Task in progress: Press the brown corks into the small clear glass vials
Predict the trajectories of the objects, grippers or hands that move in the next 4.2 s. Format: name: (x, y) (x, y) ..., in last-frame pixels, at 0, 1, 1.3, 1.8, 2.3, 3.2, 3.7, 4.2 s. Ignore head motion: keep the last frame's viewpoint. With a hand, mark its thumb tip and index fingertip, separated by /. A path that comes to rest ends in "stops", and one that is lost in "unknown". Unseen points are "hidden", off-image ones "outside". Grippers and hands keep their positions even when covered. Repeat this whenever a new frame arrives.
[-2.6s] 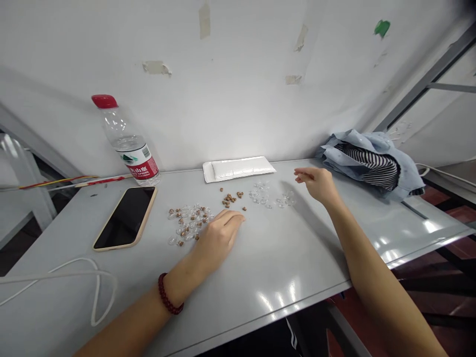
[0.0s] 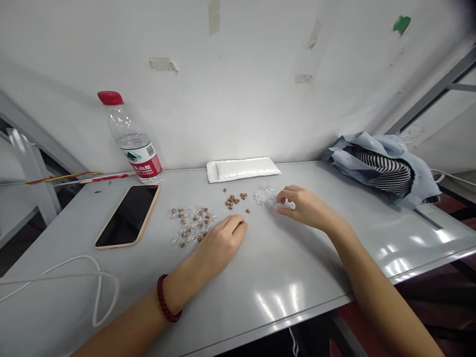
small clear glass vial: (277, 205) (248, 219) (245, 219) (247, 219) (247, 235) stops
small clear glass vial: hidden hidden hidden hidden hidden (270, 201) (265, 197) (249, 219)
left hand: (239, 231)/(249, 236) (240, 221)/(242, 224) (236, 218)/(239, 216) (242, 222)/(248, 219) (236, 228)/(241, 233) (254, 235)/(253, 220) (240, 225)/(249, 226) (244, 220)/(247, 223)
right hand: (278, 209)/(278, 207) (252, 217)/(249, 217) (247, 218)/(246, 217) (247, 218)/(245, 219) (277, 196)/(276, 193) (279, 199)/(268, 202) (268, 200)/(267, 196) (252, 218)/(251, 218)

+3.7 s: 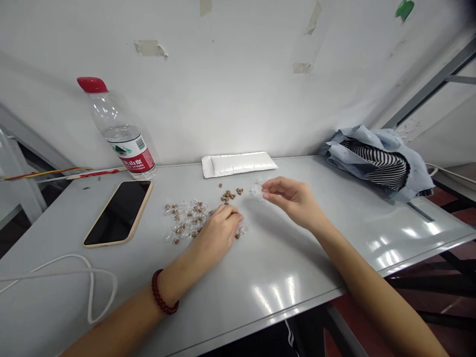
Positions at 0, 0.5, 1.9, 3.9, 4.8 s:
small clear glass vial: (262, 191) (245, 214) (246, 220) hidden hidden
small brown cork: (220, 184) (220, 184) (220, 184) hidden (228, 199)
left hand: (236, 220)/(246, 221) (239, 215)/(243, 218) (243, 228)/(247, 220) (221, 183)/(224, 182) (222, 212)/(230, 206)
right hand: (265, 195)/(264, 191) (248, 213)/(247, 213) (247, 218)/(247, 219) (279, 178)/(284, 185) (267, 174)/(267, 175)

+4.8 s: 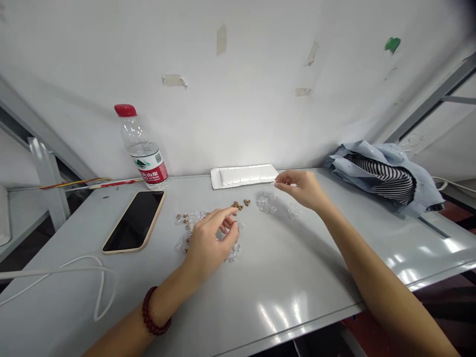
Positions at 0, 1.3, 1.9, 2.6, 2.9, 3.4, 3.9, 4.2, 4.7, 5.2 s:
small clear glass vial: (275, 183) (251, 234) hidden hidden hidden hidden hidden hidden hidden hidden
small clear glass vial: hidden hidden hidden (279, 190) (269, 186) (247, 213) (245, 224) (244, 225) (244, 226) hidden
left hand: (233, 222)/(240, 216) (245, 241)/(253, 245) (236, 228)/(239, 233) (233, 210)/(235, 215) (235, 220)/(243, 223) (235, 227)/(240, 230) (238, 227)/(244, 232) (241, 229)/(247, 235) (241, 235)/(247, 234) (234, 233)/(237, 241)
right hand: (275, 186)/(274, 187) (249, 224)/(251, 237) (279, 198)/(274, 199) (280, 190)/(280, 190) (273, 189)/(265, 171) (250, 210)/(248, 212) (247, 215)/(248, 229) (245, 217)/(250, 234) (243, 221)/(251, 239) (288, 180)/(285, 186)

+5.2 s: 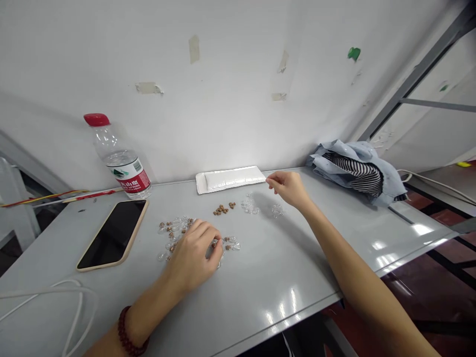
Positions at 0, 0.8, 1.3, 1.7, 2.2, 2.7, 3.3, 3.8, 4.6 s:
small clear glass vial: hidden hidden hidden hidden (246, 203) (243, 202) (231, 211) (231, 215) (225, 224)
left hand: (217, 238)/(220, 246) (213, 216)/(216, 211) (216, 215)/(219, 214) (212, 214)/(215, 216) (213, 215)/(216, 217) (213, 215)/(217, 217) (225, 221)/(229, 220) (226, 223)/(230, 223) (225, 228)/(227, 231)
right hand: (269, 182)/(267, 188) (259, 194)/(250, 190) (259, 193)/(251, 193) (259, 195)/(251, 200) (248, 201)/(244, 204) (244, 203)/(242, 203) (234, 208)/(234, 209) (232, 211)/(232, 216) (225, 224)/(226, 226)

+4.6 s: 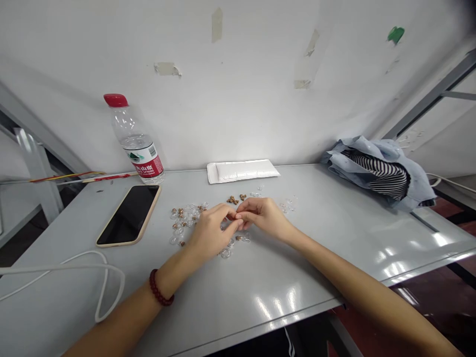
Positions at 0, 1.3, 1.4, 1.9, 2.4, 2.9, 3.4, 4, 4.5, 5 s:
small clear glass vial: hidden (255, 189) (255, 185) (236, 207) (238, 209) (239, 209) hidden hidden hidden hidden
left hand: (236, 219)/(239, 222) (231, 204)/(235, 203) (232, 203)/(235, 201) (232, 200)/(233, 200) (234, 206)/(239, 206) (221, 207)/(229, 196) (224, 209)/(227, 214) stops
right hand: (237, 214)/(238, 216) (257, 192)/(254, 190) (256, 189)/(253, 188) (240, 211)/(234, 208) (238, 214)/(247, 209) (242, 208)/(253, 207) (265, 185)/(262, 188) (259, 190)/(250, 195) (294, 188)/(287, 190) (297, 198)/(293, 198)

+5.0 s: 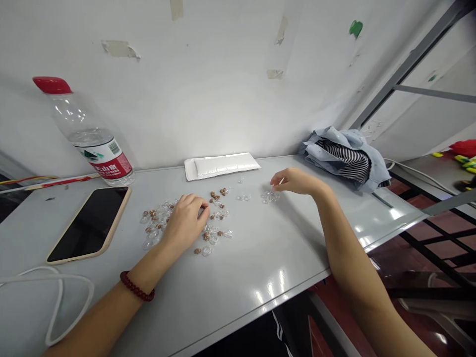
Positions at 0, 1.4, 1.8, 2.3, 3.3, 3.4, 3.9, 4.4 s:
small clear glass vial: (273, 187) (227, 209) (225, 217) (233, 233) hidden hidden hidden hidden
small brown cork: hidden (225, 221) (228, 227) (233, 236) hidden hidden hidden hidden
small clear glass vial: hidden hidden hidden hidden hidden hidden (277, 193) (242, 204)
small brown cork: hidden hidden hidden hidden hidden hidden (212, 202) (229, 215)
left hand: (206, 207)/(208, 212) (226, 222)/(221, 219) (230, 229)/(219, 221) (238, 244)/(232, 242) (210, 202)/(212, 199) (210, 202)/(212, 200) (212, 203)/(215, 203) (227, 218)/(229, 216)
right hand: (276, 189)/(273, 188) (231, 207)/(228, 210) (229, 217)/(225, 220) (234, 230)/(228, 232) (279, 186)/(279, 187) (279, 191)/(277, 190) (278, 193)/(280, 195) (247, 206)/(246, 206)

